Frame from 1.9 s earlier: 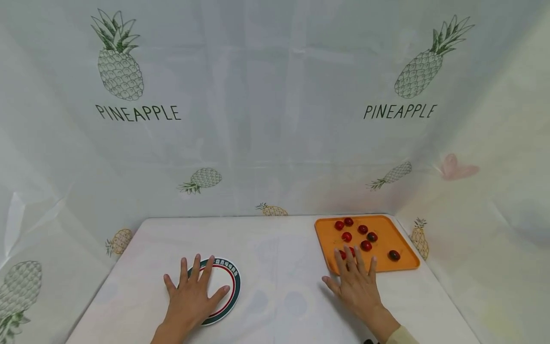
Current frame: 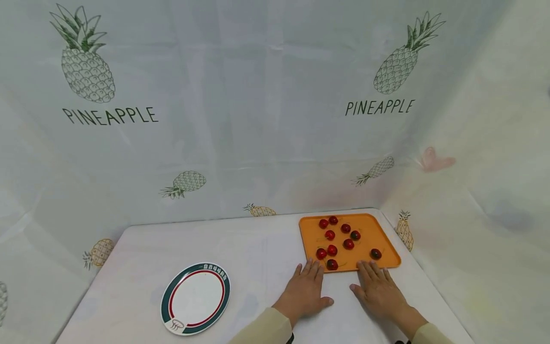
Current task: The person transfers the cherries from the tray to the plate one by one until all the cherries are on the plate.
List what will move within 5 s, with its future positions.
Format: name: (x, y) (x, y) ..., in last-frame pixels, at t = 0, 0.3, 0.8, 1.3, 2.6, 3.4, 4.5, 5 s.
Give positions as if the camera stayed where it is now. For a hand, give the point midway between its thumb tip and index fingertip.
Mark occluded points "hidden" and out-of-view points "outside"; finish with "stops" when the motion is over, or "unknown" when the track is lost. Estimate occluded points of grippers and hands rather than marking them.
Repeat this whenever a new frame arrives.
orange tray: (349, 243) (341, 244) (316, 252) (297, 268) (293, 273) stops
red cherry: (376, 254) (366, 257) (341, 266) (324, 281) (321, 286) stops
red cherry: (348, 244) (339, 246) (314, 254) (296, 270) (292, 275) stops
red cherry: (355, 235) (347, 237) (323, 245) (305, 258) (301, 263) stops
red cherry: (332, 265) (321, 265) (293, 277) (273, 297) (268, 305) stops
left hand: (331, 288) (318, 289) (290, 303) (270, 327) (217, 307) (166, 292) (173, 292) (172, 293)
right hand: (358, 280) (347, 284) (321, 297) (303, 317) (299, 326) (299, 326) (299, 326) (311, 296)

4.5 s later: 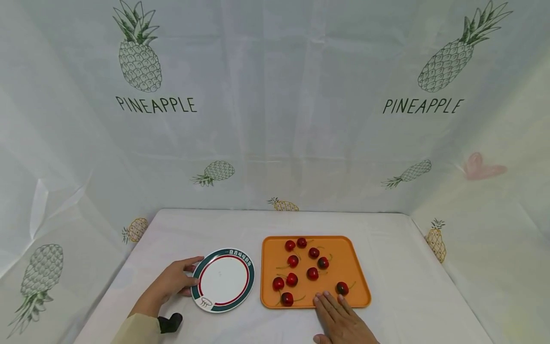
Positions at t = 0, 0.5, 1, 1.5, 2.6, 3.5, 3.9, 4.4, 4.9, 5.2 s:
red cherry: (342, 288) (342, 288) (342, 288) (342, 288) (338, 273) (290, 252) (247, 257) (213, 278) (203, 283) (205, 280)
right hand: (316, 324) (331, 297) (359, 284) (359, 287) (360, 286) (312, 261) (269, 264) (234, 279) (221, 287) (222, 281)

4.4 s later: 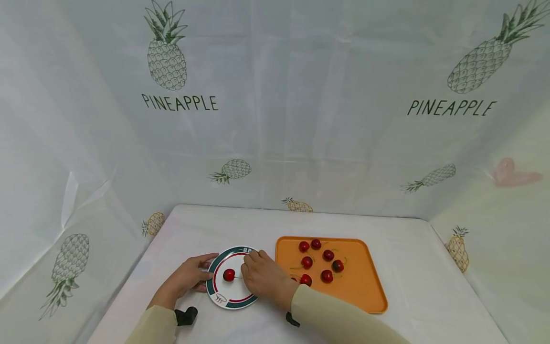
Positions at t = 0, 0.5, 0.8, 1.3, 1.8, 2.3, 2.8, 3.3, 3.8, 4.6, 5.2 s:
red cherry: (229, 275) (218, 280) stops
red cherry: (327, 276) (327, 276) (327, 276) (327, 276) (327, 276) (327, 276) (327, 276) (328, 275) (319, 266) (273, 260) (233, 260)
right hand: (249, 277) (236, 285) (237, 278) (257, 266) (305, 268) (343, 274) (349, 278) (347, 277) (336, 270) (288, 266) (244, 263)

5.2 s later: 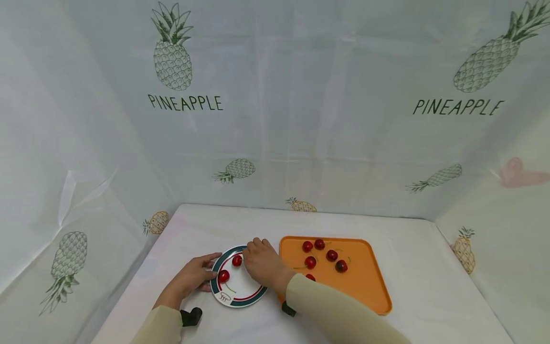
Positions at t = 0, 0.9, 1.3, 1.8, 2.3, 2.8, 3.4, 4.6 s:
red cherry: (237, 260) (226, 264) stops
red cherry: (341, 266) (341, 266) (341, 266) (341, 266) (341, 266) (341, 266) (339, 259) (302, 247)
right hand: (248, 263) (240, 268) (261, 261) (325, 255) (357, 261) (357, 264) (355, 264) (317, 255)

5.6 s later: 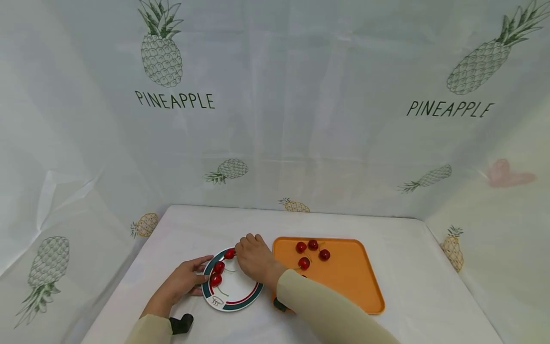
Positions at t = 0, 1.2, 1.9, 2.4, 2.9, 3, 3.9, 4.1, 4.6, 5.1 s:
red cherry: (299, 302) (299, 302) (299, 302) (299, 302) (299, 302) (299, 302) (298, 298) (299, 291) (297, 273) (254, 257)
right hand: (242, 256) (238, 264) (285, 248) (319, 264) (321, 301) (320, 303) (320, 304) (319, 300) (318, 285) (272, 267)

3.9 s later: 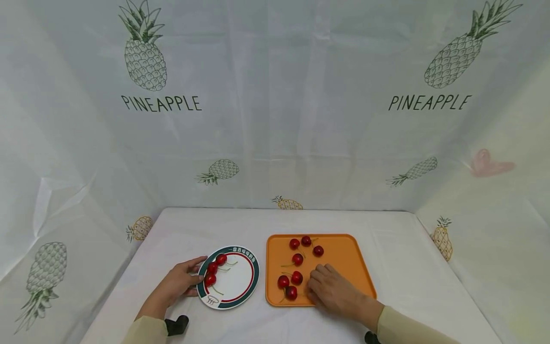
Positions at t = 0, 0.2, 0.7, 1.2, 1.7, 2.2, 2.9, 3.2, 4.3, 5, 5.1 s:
red cherry: (290, 292) (291, 286) (289, 269) (247, 254) (233, 250) (231, 254) stops
right hand: (312, 297) (311, 294) (309, 279) (265, 264) (247, 261) (245, 262) (246, 264) (252, 257) (298, 291) (300, 296) (301, 296)

